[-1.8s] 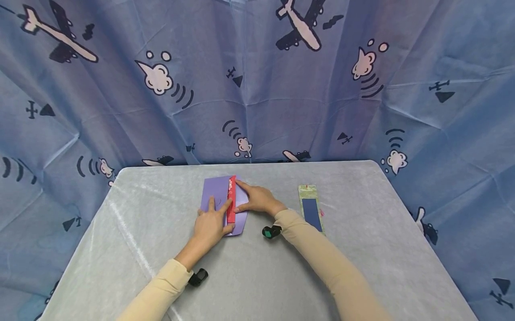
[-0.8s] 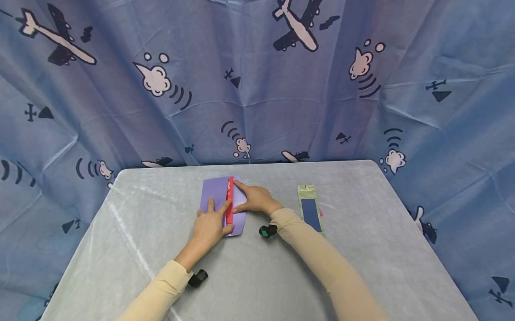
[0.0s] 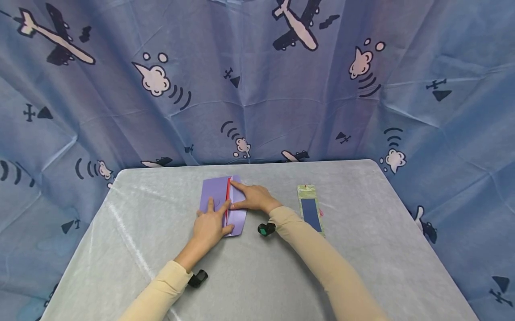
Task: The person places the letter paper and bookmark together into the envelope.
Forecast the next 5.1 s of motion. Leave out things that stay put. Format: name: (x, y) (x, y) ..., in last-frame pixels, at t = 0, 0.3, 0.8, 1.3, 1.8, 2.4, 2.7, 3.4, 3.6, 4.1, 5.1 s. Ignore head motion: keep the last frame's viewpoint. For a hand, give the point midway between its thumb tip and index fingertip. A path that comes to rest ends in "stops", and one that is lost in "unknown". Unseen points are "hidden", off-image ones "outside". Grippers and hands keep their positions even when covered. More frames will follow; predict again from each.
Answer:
right hand: (239, 194) (239, 194) (239, 195) (239, 195) (240, 198) (240, 197) (239, 197) (238, 198) (239, 199) (243, 197) (268, 196)

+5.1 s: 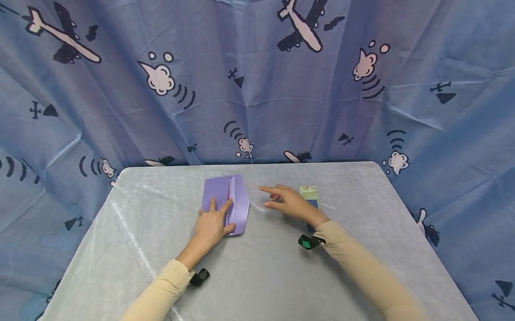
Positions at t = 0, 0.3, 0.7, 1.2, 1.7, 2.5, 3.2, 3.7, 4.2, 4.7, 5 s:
green and blue bookmark with pink tassel: (311, 206) (311, 206) (311, 206) (312, 212) (313, 211) (313, 210) (313, 210) (313, 209) (306, 205) (292, 204) (285, 202)
right hand: (270, 196) (289, 195) (312, 196) (316, 202) (316, 202) (315, 201) (316, 200) (318, 199) (311, 195) (298, 194) (290, 192)

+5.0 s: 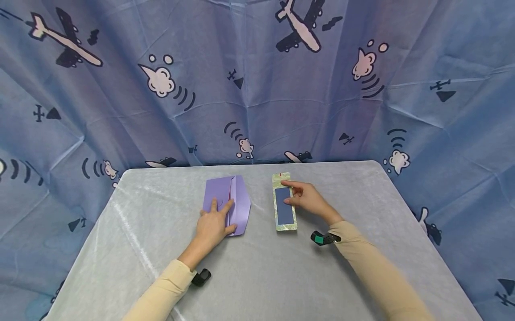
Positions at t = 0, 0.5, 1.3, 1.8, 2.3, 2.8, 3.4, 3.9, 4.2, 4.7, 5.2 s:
green and blue bookmark with pink tassel: (284, 202) (273, 200) (261, 197) (254, 196) (250, 197) (247, 198) (245, 199) (244, 200) (244, 200) (240, 201) (239, 201)
right hand: (291, 192) (281, 190) (268, 187) (261, 187) (257, 187) (253, 188) (252, 190) (252, 190) (251, 191) (248, 191) (247, 192)

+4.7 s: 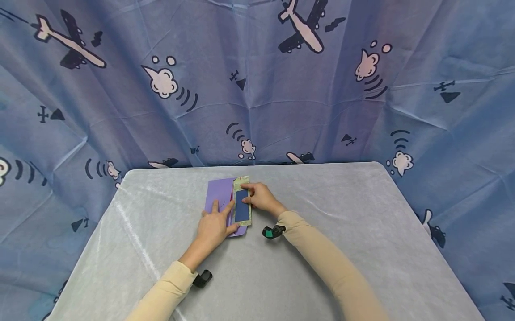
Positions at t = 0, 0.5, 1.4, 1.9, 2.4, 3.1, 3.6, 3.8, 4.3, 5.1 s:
right hand: (250, 192) (249, 193) (246, 194) (246, 194) (246, 194) (252, 193) (257, 185) (256, 184) (258, 185) (256, 190)

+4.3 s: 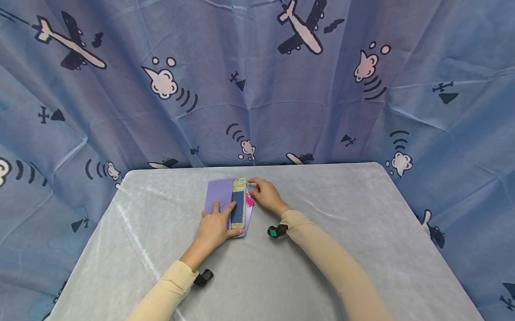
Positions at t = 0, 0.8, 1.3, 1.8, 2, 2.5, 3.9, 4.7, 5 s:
right hand: (258, 186) (256, 191) (254, 190) (250, 195) stops

